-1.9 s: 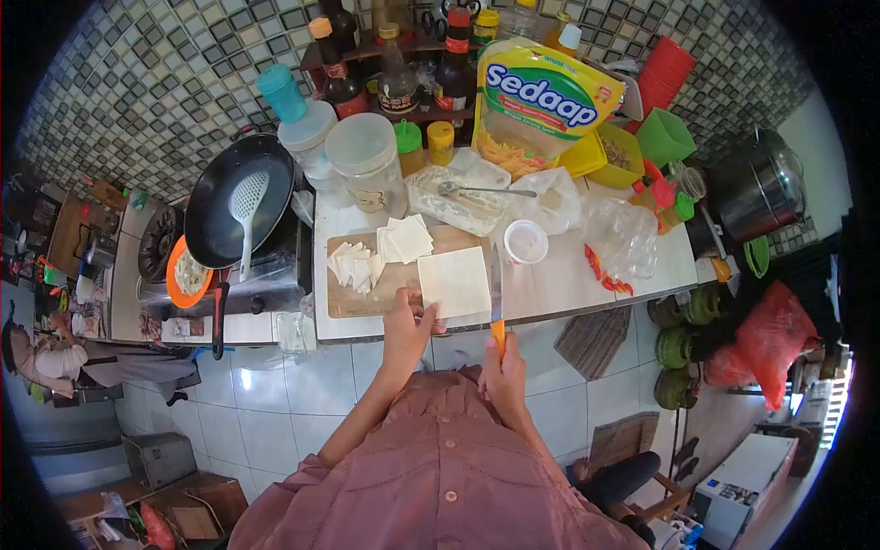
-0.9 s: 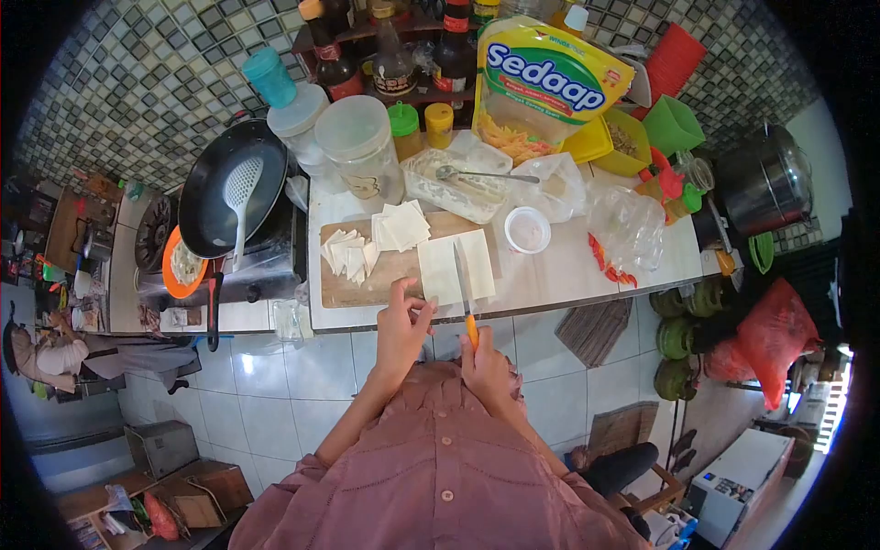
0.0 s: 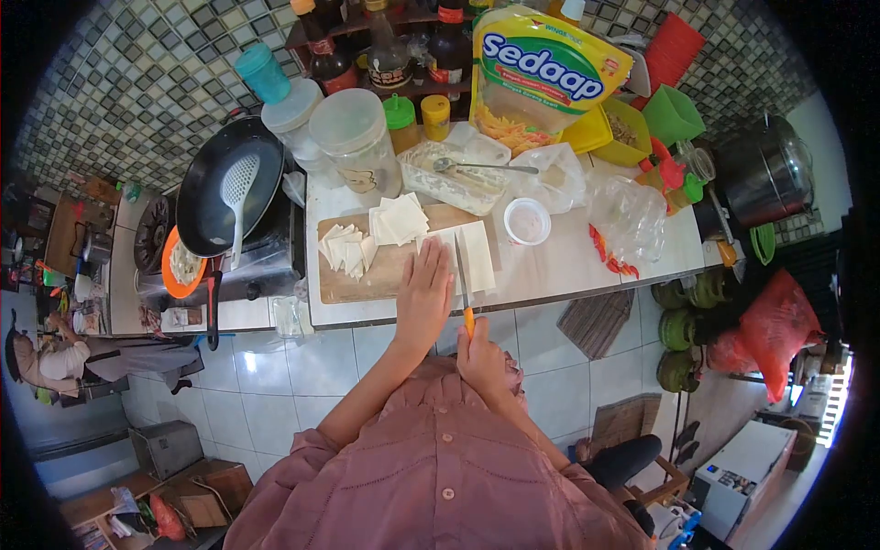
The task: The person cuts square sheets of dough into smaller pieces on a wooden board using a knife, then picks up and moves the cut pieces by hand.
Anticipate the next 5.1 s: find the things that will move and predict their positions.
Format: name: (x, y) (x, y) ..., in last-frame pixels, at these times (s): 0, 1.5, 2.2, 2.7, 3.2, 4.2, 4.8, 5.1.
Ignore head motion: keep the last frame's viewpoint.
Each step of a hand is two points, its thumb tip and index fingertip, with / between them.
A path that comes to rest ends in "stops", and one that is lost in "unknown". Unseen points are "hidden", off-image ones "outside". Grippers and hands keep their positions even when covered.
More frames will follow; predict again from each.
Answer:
knife with orange handle: (463, 286) (462, 280) (461, 274) (461, 275) (459, 263) (497, 286) (507, 253) (513, 259)
pale dough sheet: (457, 260) (457, 260) (457, 260) (457, 260) (457, 260) (457, 260) (435, 257) (436, 274)
right hand: (458, 330)/(473, 328) (458, 321)/(477, 308) (457, 315)/(473, 314) (458, 318)/(473, 318) (457, 307)/(473, 306) (479, 332)/(484, 331) (489, 280)/(494, 292) (495, 289)/(498, 302)

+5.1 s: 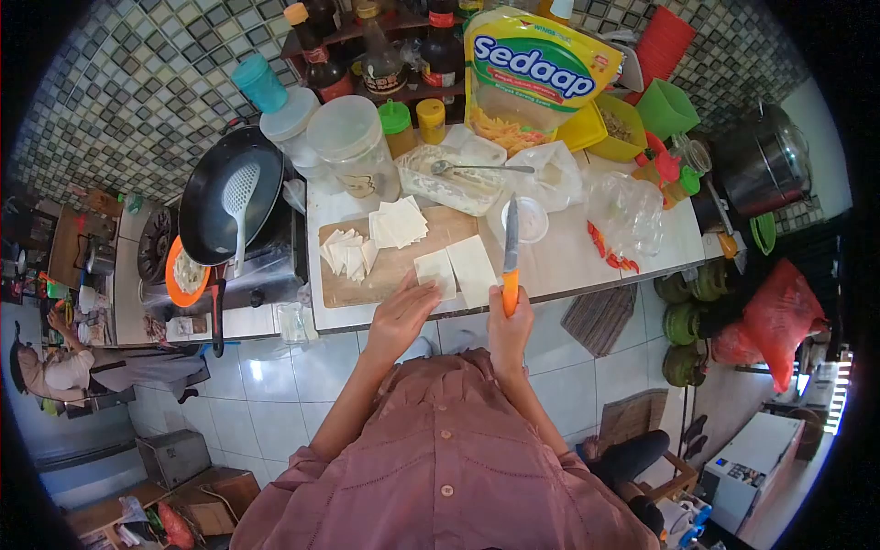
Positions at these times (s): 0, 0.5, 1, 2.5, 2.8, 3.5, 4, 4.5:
knife with orange handle: (512, 257) (447, 227) (488, 222) (487, 262) (478, 249) (454, 280) stops
pale dough sheet: (436, 275) (408, 315) (417, 323) (445, 269) stops
rectangular dough strip: (473, 271) (452, 282) (423, 239) (410, 219) (403, 220) stops
left hand: (436, 305)/(439, 298) (386, 304)/(387, 300) (399, 313)/(402, 314) (393, 214)/(386, 202) (430, 284)/(425, 257) (394, 296)/(393, 271) (436, 280)/(430, 253) (437, 281)/(432, 252)
right hand: (495, 288)/(498, 300) (458, 266)/(474, 269) (486, 253)/(492, 255) (470, 296)/(476, 299) (471, 280)/(476, 285) (456, 323)/(468, 322) stops

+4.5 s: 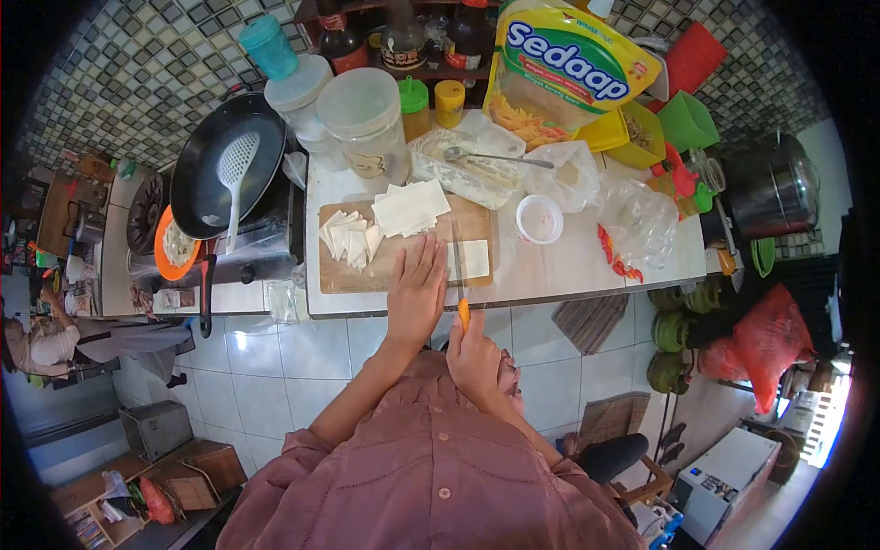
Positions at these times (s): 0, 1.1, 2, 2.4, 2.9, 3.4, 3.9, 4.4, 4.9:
knife with orange handle: (459, 275) (458, 273) (455, 259) (481, 300) (507, 256) (504, 257) (503, 258) (509, 257) (507, 251)
pale dough sheet: (452, 261) (452, 261) (452, 261) (452, 261) (444, 270) (435, 273) (437, 275) (426, 274) (461, 272)
left hand: (443, 275)/(441, 244) (444, 276)/(442, 245) (444, 276)/(441, 246) (446, 281)/(438, 245) (433, 298)/(443, 276) (437, 300)/(445, 287) (443, 301)/(446, 294) (437, 295)/(441, 291) (459, 268)/(457, 266)
right hand: (456, 322)/(468, 316) (452, 315)/(467, 318) (451, 304)/(466, 306) (471, 350)/(483, 350) (483, 285)/(496, 292) (479, 284)/(480, 296) (479, 284)/(479, 294) (485, 281)/(487, 291) (492, 280)/(496, 281)

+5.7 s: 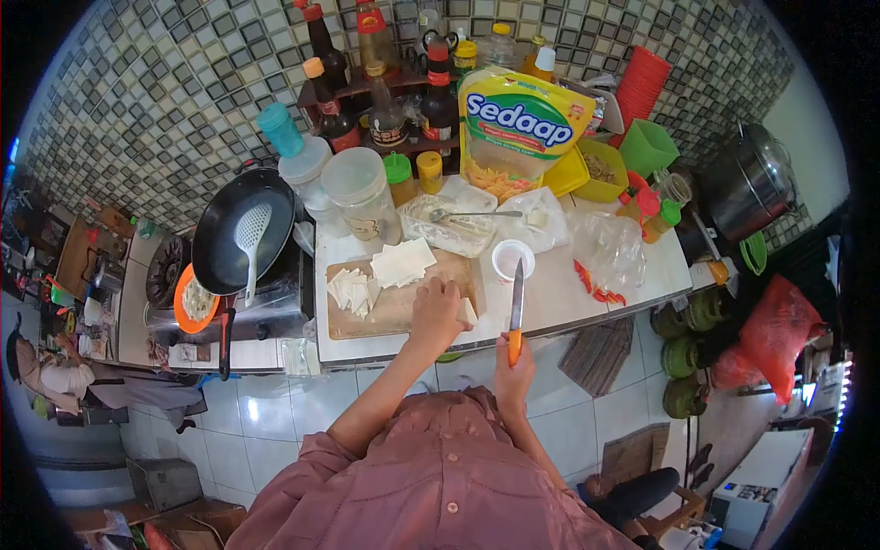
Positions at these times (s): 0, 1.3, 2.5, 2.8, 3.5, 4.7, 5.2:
knife with orange handle: (517, 313) (508, 311) (445, 324) stops
pale dough sheet: (466, 312) (447, 275) stops
rectangular dough strip: (404, 261) (404, 260) (432, 305) stops
left hand: (468, 324)/(455, 294) (386, 266)/(380, 259) (412, 335)/(406, 311) (424, 324)/(418, 300) (429, 323)/(422, 295) stops
right hand: (503, 339)/(506, 338) (495, 339)/(498, 343) (451, 363)/(463, 365) (450, 362)/(462, 364) (447, 364)/(461, 365) (442, 356)/(456, 358) (447, 367)/(461, 369)

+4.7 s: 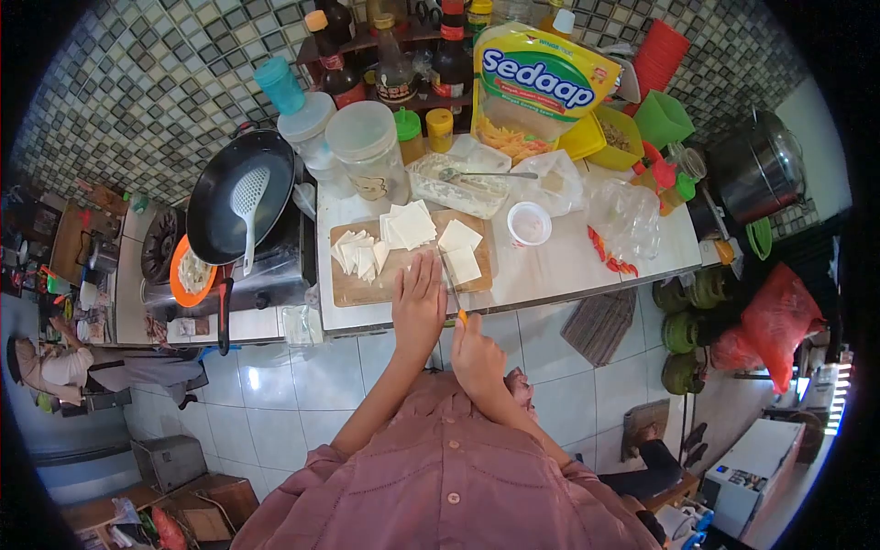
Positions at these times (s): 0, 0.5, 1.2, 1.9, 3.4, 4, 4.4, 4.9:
knife with orange handle: (452, 287) (455, 294) (524, 277) (529, 273) (411, 250) (403, 263) (447, 264) (465, 263)
rectangular dough strip: (447, 269) (447, 269) (437, 286) (467, 263) hidden hidden hidden hidden
left hand: (439, 286)/(436, 259) (442, 288)/(435, 258) (434, 296)/(433, 285) (466, 266)/(453, 261) (321, 326)/(303, 311) (319, 328)/(307, 318) (313, 331)/(310, 333) (298, 321)/(299, 322)
right hand: (455, 323)/(469, 326) (460, 335)/(475, 338) (523, 320)/(513, 329) (532, 311)/(522, 322) (397, 284)/(400, 285) (388, 293)/(392, 295) (426, 292)/(430, 297) (446, 292)/(449, 299)

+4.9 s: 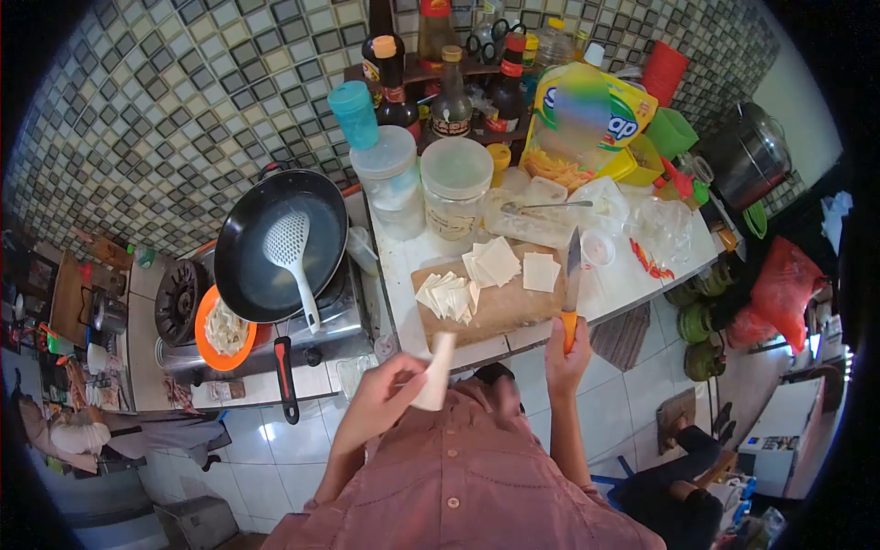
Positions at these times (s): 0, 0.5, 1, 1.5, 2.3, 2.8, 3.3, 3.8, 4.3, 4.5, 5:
knife with orange handle: (571, 291) (564, 317) (567, 287) (576, 290) (538, 324) (530, 325) (529, 325) stops
pale square dough sheet: (436, 373) (528, 312) (525, 310) (531, 301) stops
left hand: (419, 375)/(419, 376) (506, 324)/(495, 313) (514, 339)/(495, 320) (507, 336)/(498, 312) (524, 342)/(528, 331) (528, 340)/(533, 333) stops
right hand: (558, 321)/(558, 327) (557, 333)/(555, 336) (557, 315)/(560, 320) (574, 317)/(575, 321) (542, 359)/(552, 353) (532, 359)/(544, 351) stops

